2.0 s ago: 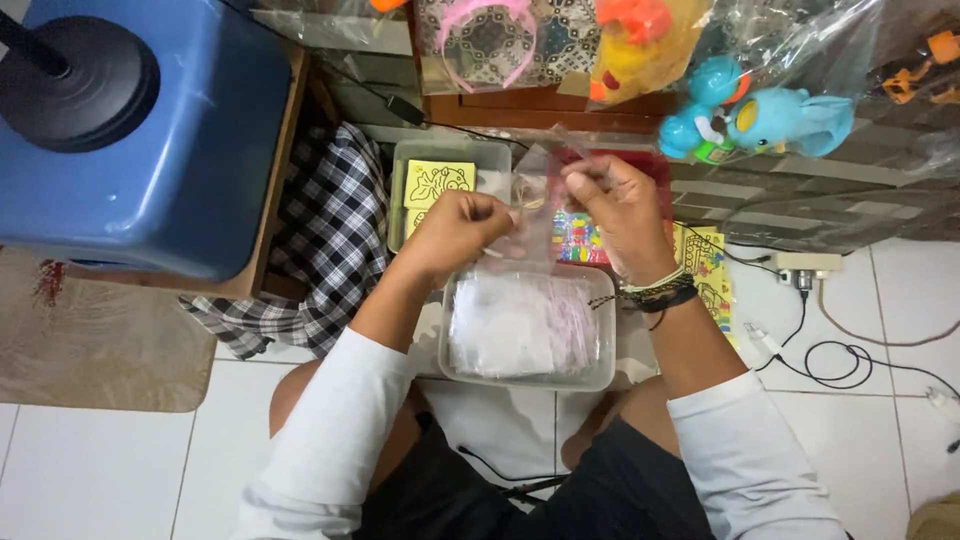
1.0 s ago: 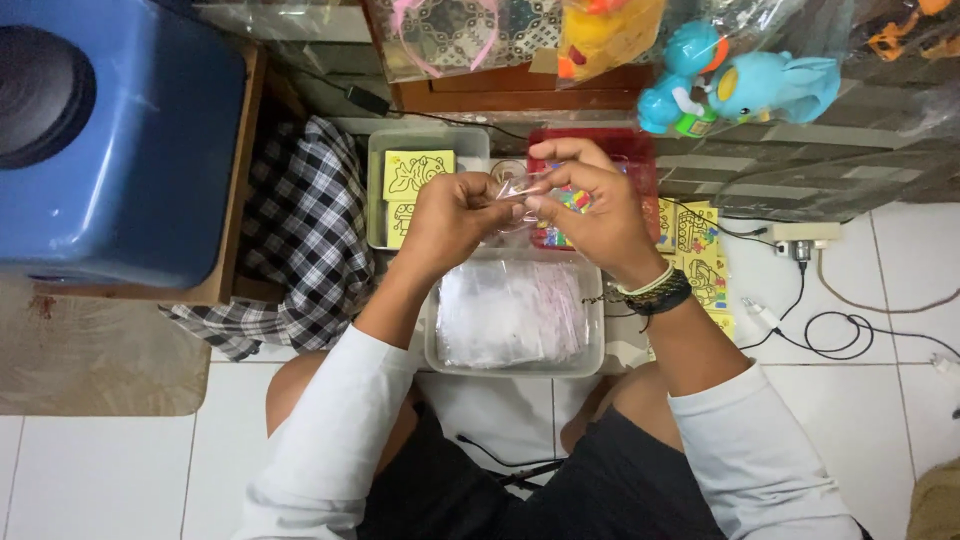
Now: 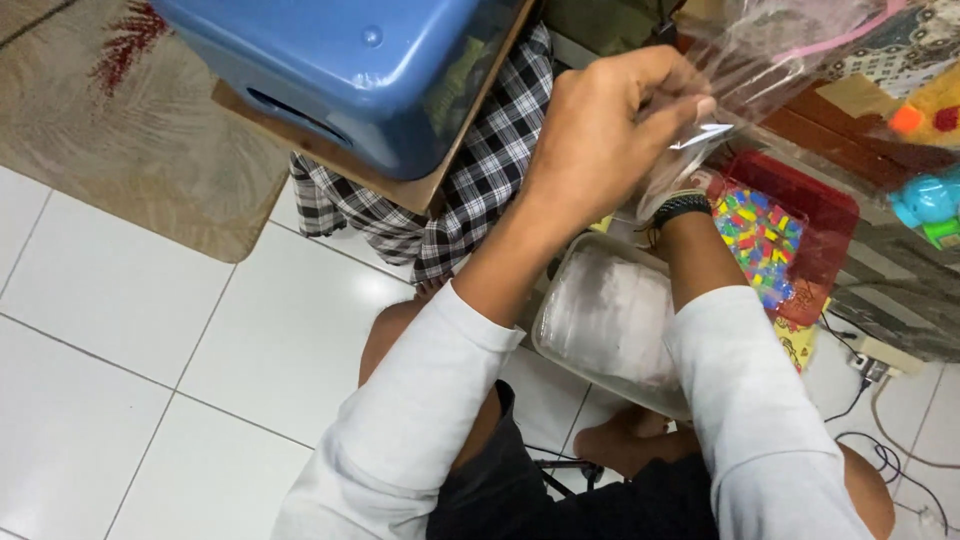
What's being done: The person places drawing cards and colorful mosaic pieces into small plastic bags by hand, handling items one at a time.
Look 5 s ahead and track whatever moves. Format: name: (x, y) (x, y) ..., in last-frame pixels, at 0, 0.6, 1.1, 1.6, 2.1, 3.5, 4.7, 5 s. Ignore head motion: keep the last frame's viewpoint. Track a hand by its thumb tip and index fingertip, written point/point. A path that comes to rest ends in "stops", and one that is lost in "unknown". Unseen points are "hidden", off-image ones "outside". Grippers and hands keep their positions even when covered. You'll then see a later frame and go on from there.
small clear plastic bag: (720, 108) (734, 116) (791, 183) (851, 246) (845, 246) (840, 247) (810, 160) (806, 159)
yellow fish drawing card: (633, 159) (647, 175) outside outside outside (796, 263) (769, 183) (763, 185)
left hand: (698, 112)/(696, 97) (702, 113)/(707, 103) (770, 187)/(770, 186) (848, 255)/(851, 252) (859, 256)/(858, 249) (846, 247)/(843, 235) (764, 196)/(772, 176) (759, 197)/(763, 179)
right hand: (586, 163)/(586, 161) (669, 190)/(670, 182) outside outside outside (898, 243)/(905, 239) (764, 271)/(759, 252) (786, 267)/(781, 272)

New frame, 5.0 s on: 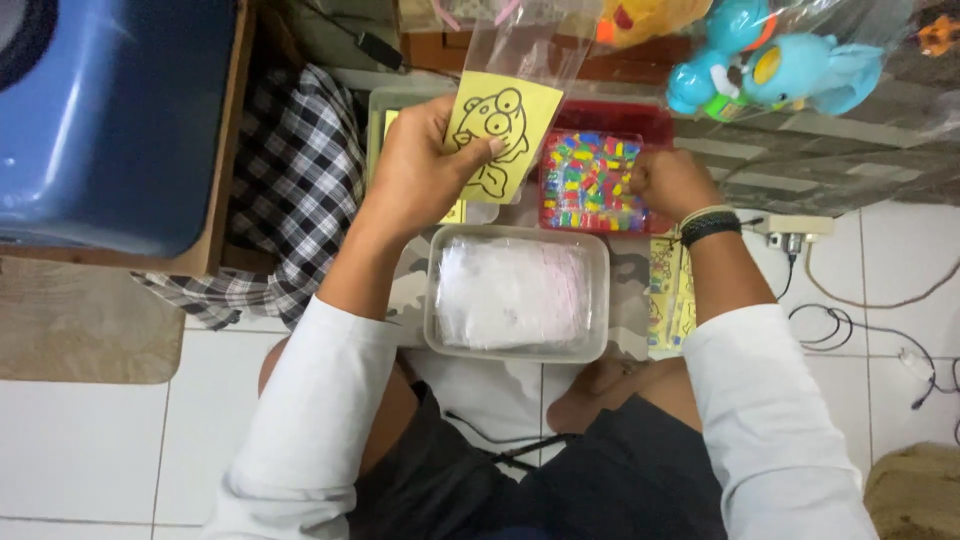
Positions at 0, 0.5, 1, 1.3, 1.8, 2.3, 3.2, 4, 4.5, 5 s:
small clear plastic bag: (513, 102) (515, 107) (532, 112) (568, 119) (569, 125) (578, 144) (476, 55) (481, 66) (593, 132) (584, 127)
yellow fish drawing card: (499, 137) (503, 139) (518, 136) (540, 147) (543, 152) (562, 169) (475, 78) (477, 97) (576, 159) (571, 157)
strip of colorful mosaic pieces: hidden (631, 183) (676, 127) (647, 145) (679, 76) (587, 155) (475, 86) (481, 102) (576, 169) (576, 165)
thin wooden stick: hidden hidden hidden hidden hidden hidden hidden (588, 102) (672, 91) hidden
left hand: (495, 148)/(493, 131) (503, 151)/(503, 134) (510, 152)/(513, 125) (528, 159)/(524, 148) (531, 170)/(526, 162) (553, 193)/(562, 164) (466, 102)/(457, 54) (470, 115)/(468, 80) (564, 177)/(565, 157) (562, 178)/(565, 159)
right hand: (640, 187)/(640, 192) (646, 190)/(639, 182) (696, 130)/(709, 101) (657, 160)/(653, 148) (695, 72)/(717, 50) (620, 139)/(611, 107) (528, 167)/(562, 143) (598, 85)/(596, 72) (699, 77)/(713, 63) (619, 111)/(625, 93)

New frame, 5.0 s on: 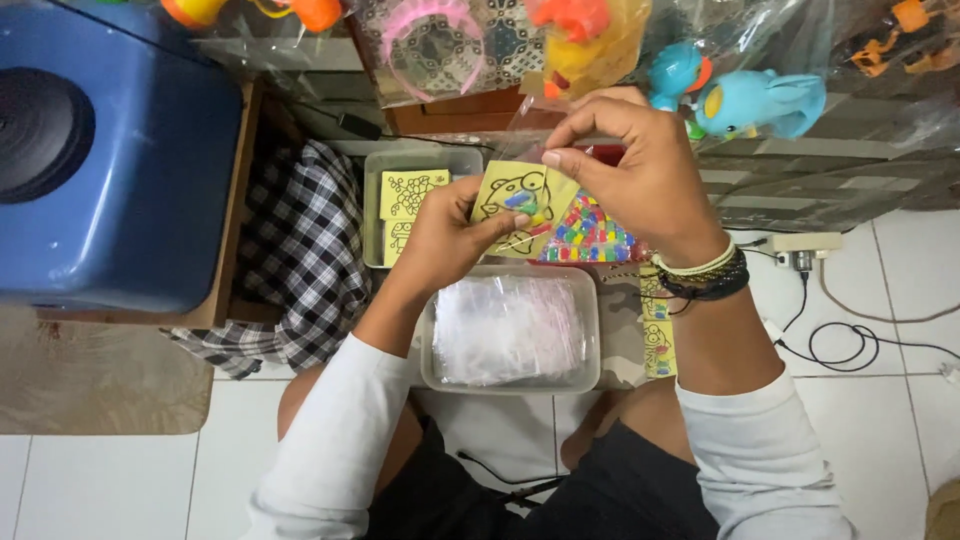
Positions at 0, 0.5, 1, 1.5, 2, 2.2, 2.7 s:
small clear plastic bag: (530, 180) (517, 175) (499, 180) (506, 182) (509, 177) (516, 185) (492, 178)
yellow fish drawing card: (522, 206) (513, 201) (499, 205) (502, 210) (504, 205) (520, 212) (494, 202)
strip of colorful mosaic pieces: (526, 212) (519, 207) (496, 237) (495, 239) (501, 240) (522, 246) (493, 233)
left hand: (520, 223)/(521, 207) (514, 219)/(517, 192) (494, 177)/(500, 174) (481, 159)/(496, 159) (480, 193)/(442, 100) (492, 195)/(498, 158) (475, 178)/(478, 149)
right hand: (553, 165)/(554, 151) (558, 172)/(560, 169) (546, 165)/(592, 53) (534, 147)/(527, 168) (564, 129)/(547, 157) (564, 129)/(546, 162) (522, 177)/(522, 144)

